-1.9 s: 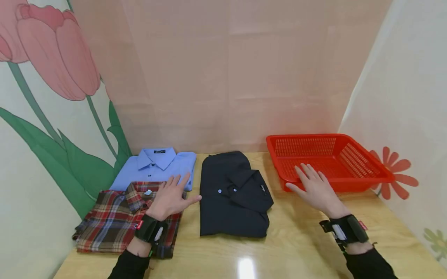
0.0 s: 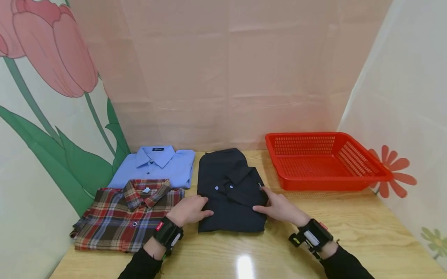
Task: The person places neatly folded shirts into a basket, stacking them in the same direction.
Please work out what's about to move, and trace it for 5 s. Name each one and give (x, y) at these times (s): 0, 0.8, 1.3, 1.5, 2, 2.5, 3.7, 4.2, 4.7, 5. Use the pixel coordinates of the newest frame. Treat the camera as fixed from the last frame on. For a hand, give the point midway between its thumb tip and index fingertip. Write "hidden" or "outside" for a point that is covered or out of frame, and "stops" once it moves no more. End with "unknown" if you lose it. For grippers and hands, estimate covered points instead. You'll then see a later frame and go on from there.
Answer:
folded black shirt: (231, 191) (231, 189) (232, 186) (233, 185) (235, 183) (236, 183) (235, 186) (238, 186) stops
left hand: (221, 210) (225, 208) (230, 208) (231, 208) (237, 210) (234, 199) (221, 167) (220, 166) (225, 168) (227, 168)
right hand: (269, 198) (271, 191) (269, 186) (269, 183) (260, 191) (264, 198) (274, 198) (271, 194) stops

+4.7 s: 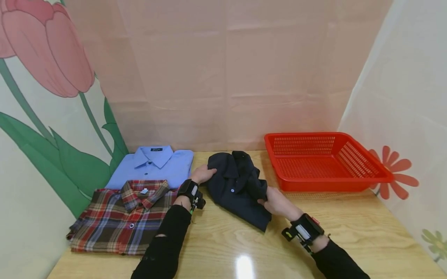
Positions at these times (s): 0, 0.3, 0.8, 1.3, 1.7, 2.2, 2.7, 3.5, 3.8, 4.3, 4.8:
folded black shirt: (237, 188) (238, 188) (238, 189) (239, 188) (240, 186) (247, 175) (265, 164) (285, 157) (292, 155) (302, 153) (309, 151)
left hand: (224, 168) (225, 169) (222, 169) (225, 176) (225, 169) (229, 159) (235, 151) (252, 149) (259, 145) (263, 147) (273, 146)
right hand: (269, 194) (270, 195) (272, 195) (273, 193) (273, 187) (284, 174) (306, 163) (330, 156) (338, 155) (347, 153) (353, 151)

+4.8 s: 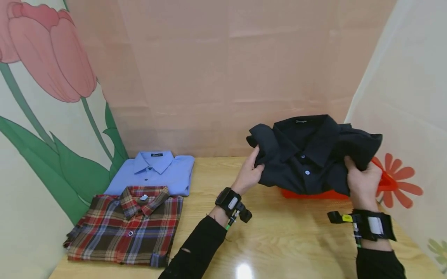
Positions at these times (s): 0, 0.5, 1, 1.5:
folded black shirt: (312, 157) (319, 158) (322, 159) (330, 148)
left hand: (275, 151) (287, 150) (293, 149) (300, 146)

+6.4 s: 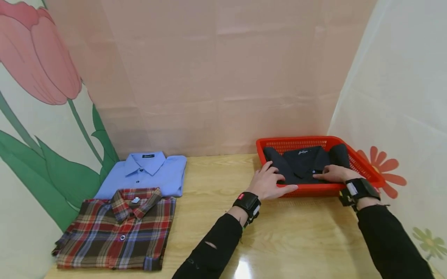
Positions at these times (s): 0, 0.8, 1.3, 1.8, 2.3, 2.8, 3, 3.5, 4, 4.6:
left hand: (303, 183) (297, 174) (278, 178) (254, 177) (235, 177) (218, 182) (215, 183) (198, 184) (176, 192) (142, 191)
right hand: (332, 176) (309, 162) (302, 166) (300, 168) (298, 167) (278, 171) (270, 176) (245, 193) (223, 208) (204, 216)

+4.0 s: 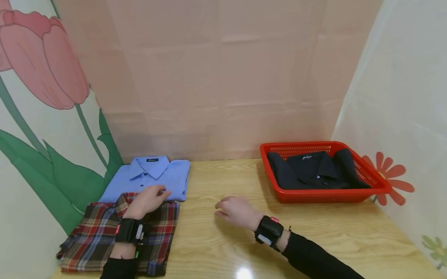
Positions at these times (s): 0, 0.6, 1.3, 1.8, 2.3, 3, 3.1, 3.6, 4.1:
folded red plaid shirt: (121, 234) (121, 234) (121, 234) (121, 234) (122, 234) (126, 228) (128, 227) (141, 208) (161, 194)
left hand: (180, 196) (146, 195) (115, 205) (114, 211) (114, 209) (111, 211) (112, 212) (124, 189) (142, 173)
right hand: (227, 212) (207, 221) (190, 221) (186, 225) (178, 227) (174, 213) (176, 210) (188, 196) (194, 190)

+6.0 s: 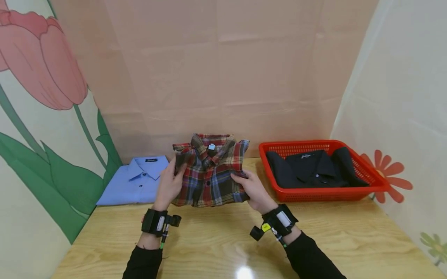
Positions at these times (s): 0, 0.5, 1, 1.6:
folded red plaid shirt: (209, 171) (221, 166) (239, 161) (272, 152)
left hand: (198, 159) (210, 151) (229, 143) (251, 141)
right hand: (241, 172) (252, 168) (273, 158) (310, 144)

